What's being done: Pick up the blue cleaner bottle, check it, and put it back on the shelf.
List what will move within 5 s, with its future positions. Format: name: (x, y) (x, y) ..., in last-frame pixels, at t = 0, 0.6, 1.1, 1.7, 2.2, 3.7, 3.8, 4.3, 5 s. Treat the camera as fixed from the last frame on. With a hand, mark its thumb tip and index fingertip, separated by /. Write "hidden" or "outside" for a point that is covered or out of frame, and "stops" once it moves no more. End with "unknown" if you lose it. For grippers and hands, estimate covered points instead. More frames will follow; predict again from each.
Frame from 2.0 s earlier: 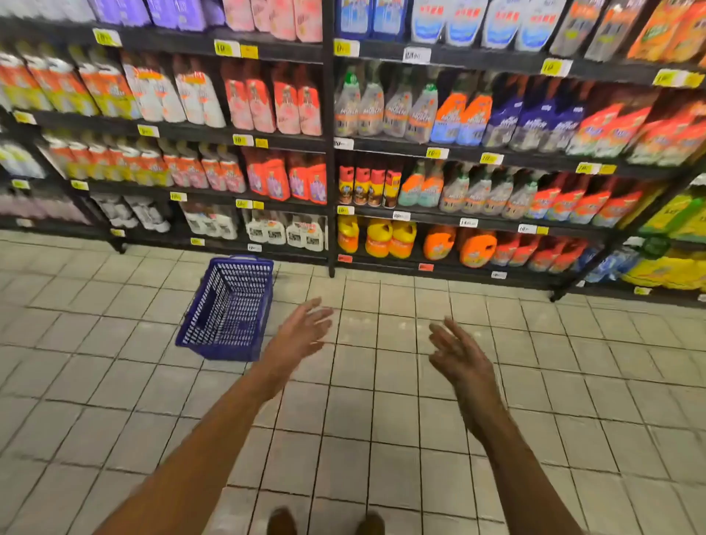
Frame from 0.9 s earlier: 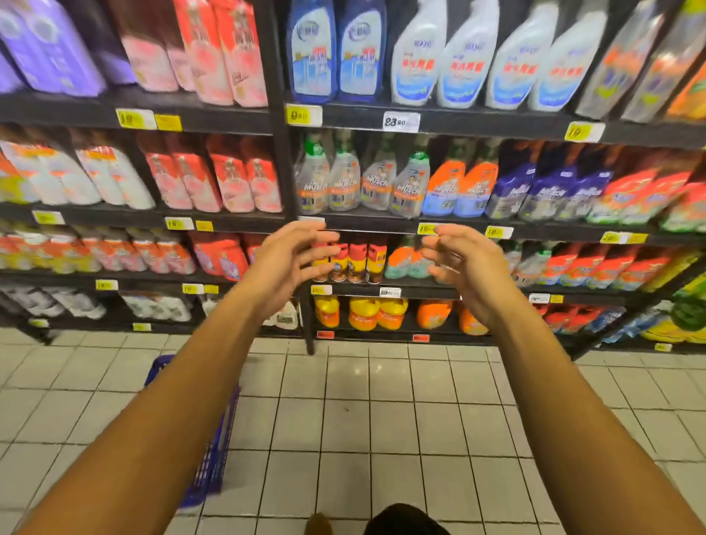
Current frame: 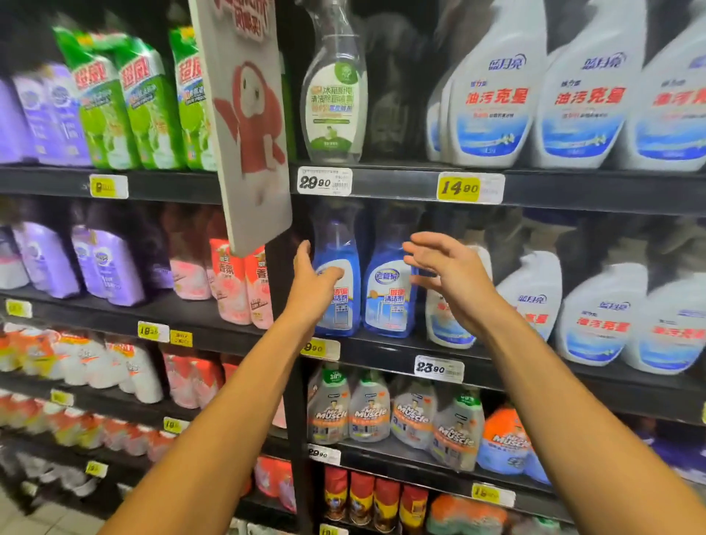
blue glass cleaner spray bottle: (336, 274) (338, 273) (343, 289) (352, 353) (357, 380) (347, 394) (344, 394) (342, 391) (359, 393)
left hand: (336, 272)/(308, 241) (335, 272)/(317, 250) (335, 269)/(328, 265) (344, 333)/(342, 327) (339, 362)/(342, 345) (313, 371)/(323, 354) (309, 371)/(319, 355) (298, 365)/(313, 351) (319, 380)/(334, 361)
right hand: (415, 257)/(411, 240) (355, 266)/(358, 244) (358, 270)/(358, 248) (362, 363)/(346, 360) (370, 383)/(350, 386) (350, 388)/(322, 396) (349, 389)/(321, 393) (344, 390)/(318, 400) (379, 403)/(340, 416)

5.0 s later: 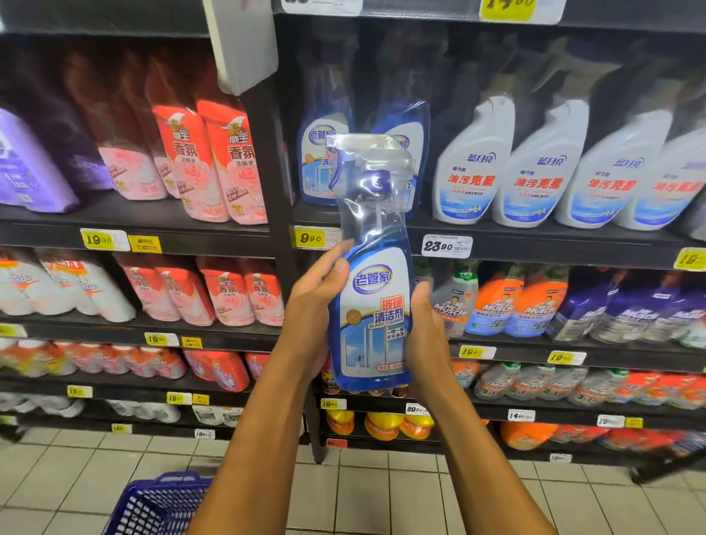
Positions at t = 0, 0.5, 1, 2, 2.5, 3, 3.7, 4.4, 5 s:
blue glass cleaner spray bottle: (372, 280) (383, 274) (395, 268) (385, 263) (376, 272) (374, 267) (381, 259) (406, 253) (421, 274)
left hand: (347, 263)/(356, 244) (357, 253)/(369, 239) (384, 244)/(384, 243) (357, 219)/(390, 228) (332, 213)/(380, 225) (326, 222)/(370, 227) (378, 232)/(387, 224) (413, 285)/(427, 233) (417, 281)/(449, 239)
right hand: (413, 280)/(368, 298) (425, 271)/(382, 291) (432, 267)/(399, 296) (420, 275)/(389, 287) (427, 269)/(387, 284) (423, 280)/(387, 298) (425, 282)/(394, 289) (395, 302)/(398, 274) (408, 287)/(400, 278)

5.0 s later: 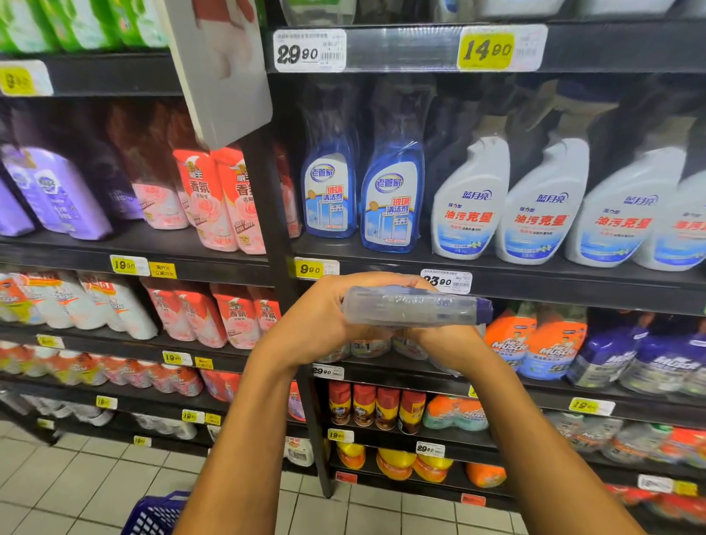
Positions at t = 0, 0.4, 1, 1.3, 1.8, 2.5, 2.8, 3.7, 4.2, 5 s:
blue glass cleaner spray bottle: (403, 312) (401, 306) (372, 293) (370, 300) (365, 294) (349, 287) (351, 283) (339, 271) (340, 264) (336, 185)
left hand: (391, 321)/(419, 281) (389, 328)/(410, 280) (375, 284)/(372, 238) (369, 266)/(366, 240) (356, 242)/(369, 254) (339, 230)/(340, 201) (346, 242)/(330, 199) (342, 246)/(367, 204) (340, 234)/(342, 227) (325, 171)/(320, 140)
right hand: (398, 323)/(387, 313) (394, 332)/(417, 338) (374, 347)/(369, 306) (373, 335)/(364, 303) (383, 264)/(354, 274) (360, 291)/(345, 283) (363, 303)/(349, 289) (369, 302)/(349, 297) (363, 293)/(346, 292) (340, 211)/(340, 206)

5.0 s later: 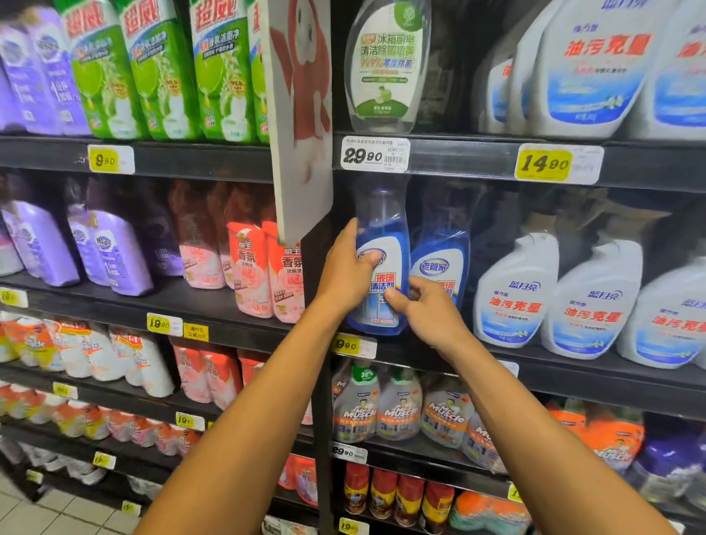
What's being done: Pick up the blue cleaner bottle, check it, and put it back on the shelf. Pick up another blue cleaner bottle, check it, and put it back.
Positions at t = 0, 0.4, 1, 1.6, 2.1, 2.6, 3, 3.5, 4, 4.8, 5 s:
blue glass cleaner spray bottle: (441, 260) (441, 260) (441, 260) (441, 260) (438, 270) (461, 331) (497, 387) (532, 419) (600, 461) (634, 480) (635, 477)
left hand: (373, 254)/(370, 224) (366, 263)/(357, 227) (365, 265)/(345, 226) (385, 305)/(354, 258) (395, 324)/(394, 302) (445, 352)/(448, 350) (497, 445)/(491, 412) (540, 496)/(519, 443) outside/(568, 478) outside/(595, 493) outside/(594, 489)
right hand: (384, 291)/(383, 285) (378, 295)/(383, 287) (379, 294)/(396, 271) (445, 274)/(472, 248) (428, 285)/(454, 268) (466, 327)/(465, 322) (525, 374)/(501, 369) (568, 399)/(544, 378) (641, 389)/(609, 375) outside/(660, 360) outside/(668, 365)

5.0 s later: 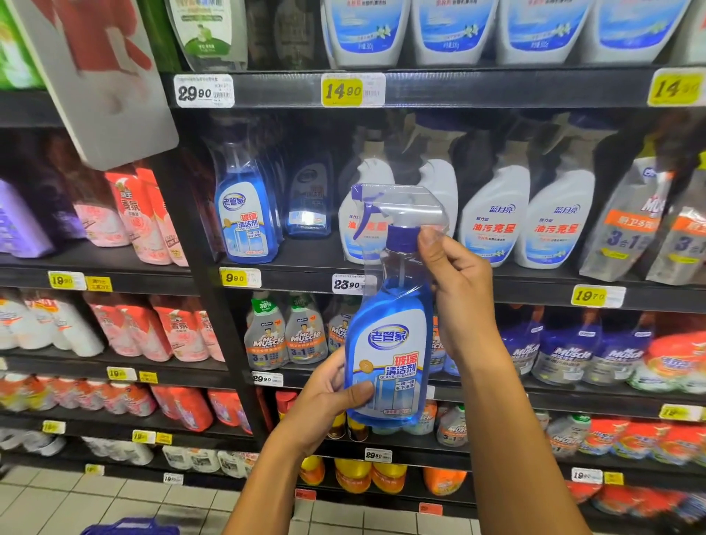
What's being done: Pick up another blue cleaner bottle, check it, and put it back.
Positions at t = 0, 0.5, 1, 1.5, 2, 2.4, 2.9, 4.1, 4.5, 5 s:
blue glass cleaner spray bottle: (392, 323) (395, 320) (399, 311) (389, 290) (368, 272) (335, 267) (316, 263) (319, 263) (318, 269) (299, 258)
left hand: (382, 379)/(382, 343) (384, 375)/(384, 337) (385, 373)/(380, 332) (373, 347)/(359, 306) (350, 355)/(318, 280) (297, 314)/(308, 298) (292, 330)/(304, 299) (296, 323)/(307, 296) (285, 287)/(309, 295) (257, 230)/(277, 248)
right hand: (419, 233)/(400, 236) (381, 271)/(388, 243) (404, 246)/(409, 218) (403, 247)/(409, 228) (353, 267)/(365, 232) (338, 241)/(339, 216) (304, 232)/(309, 214) (313, 198)/(321, 193) (325, 240)/(322, 245) (307, 227)/(273, 236)

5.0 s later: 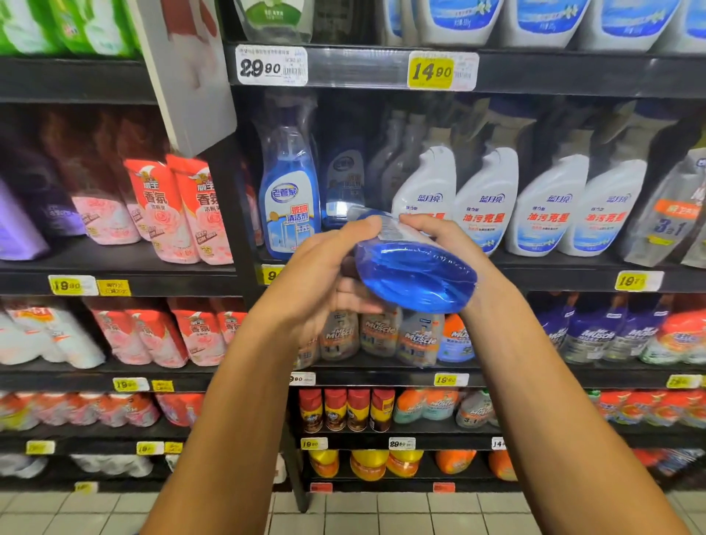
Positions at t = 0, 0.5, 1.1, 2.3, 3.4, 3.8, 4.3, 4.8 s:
blue glass cleaner spray bottle: (408, 256) (394, 267) (393, 262) (416, 264) (403, 270) (392, 264) (385, 261) (365, 211)
left hand: (382, 227)/(396, 246) (385, 299)/(376, 255) (387, 323)/(380, 285) (372, 282)/(385, 247) (398, 319)/(417, 300) (384, 301)/(399, 286) (382, 300)/(380, 276) (359, 233)/(351, 219)
right hand: (399, 222)/(378, 233) (393, 237)/(385, 226) (393, 277)/(392, 232) (395, 282)/(391, 244) (416, 228)/(369, 224) (392, 223)/(380, 213) (391, 230)/(395, 217) (373, 194)/(373, 180)

